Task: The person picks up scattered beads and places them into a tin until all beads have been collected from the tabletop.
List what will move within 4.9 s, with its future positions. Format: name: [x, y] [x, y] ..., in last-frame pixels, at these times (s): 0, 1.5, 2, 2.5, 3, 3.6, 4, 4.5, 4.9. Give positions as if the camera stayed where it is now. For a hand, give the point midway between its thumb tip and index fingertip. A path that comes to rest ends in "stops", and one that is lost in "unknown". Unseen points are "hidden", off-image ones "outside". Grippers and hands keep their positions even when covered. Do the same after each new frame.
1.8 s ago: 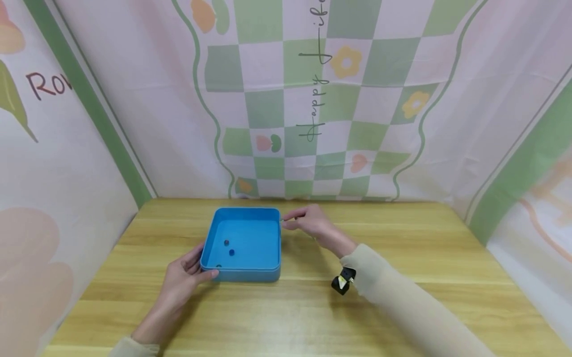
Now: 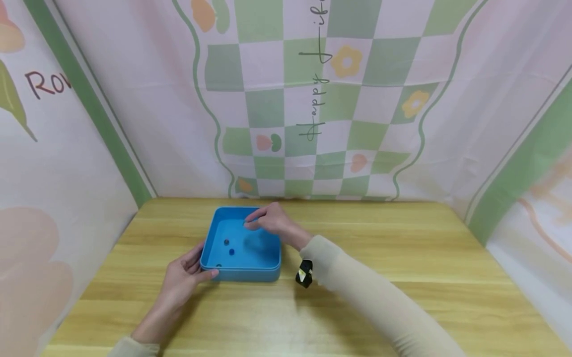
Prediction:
clear greenish glass bead: [245, 223] [239, 223] [237, 223] [238, 222] [226, 249] stops
right hand: [257, 224] [251, 227] [251, 227] [252, 226] [252, 224] [277, 210] [298, 212] [312, 219] [319, 225]

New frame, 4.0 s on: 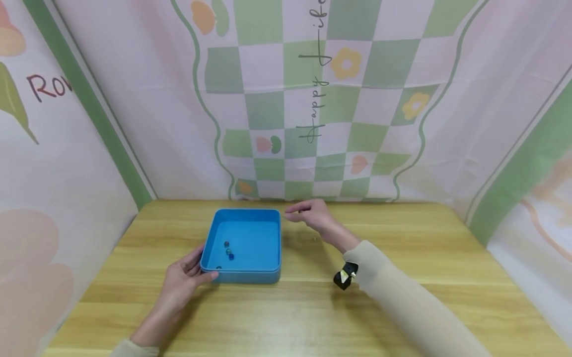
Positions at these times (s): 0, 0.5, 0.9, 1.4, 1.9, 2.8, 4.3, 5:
right hand: [298, 214] [312, 220] [319, 227] [322, 229] [327, 234] [326, 240] [328, 238] [326, 235]

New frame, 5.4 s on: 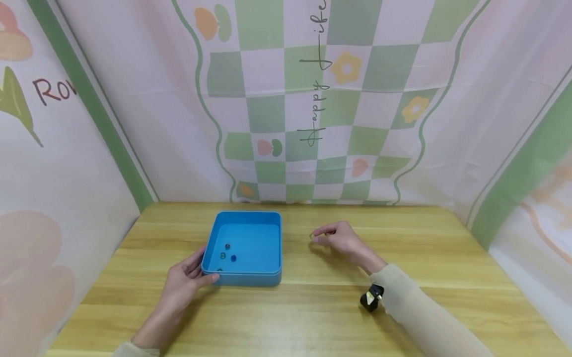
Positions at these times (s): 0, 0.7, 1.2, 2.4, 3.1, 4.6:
clear glass bead: [311, 236] [307, 235] [300, 233] [277, 228] [265, 227] [241, 231]
right hand: [324, 237] [321, 237] [314, 234] [289, 230] [277, 228] [254, 230]

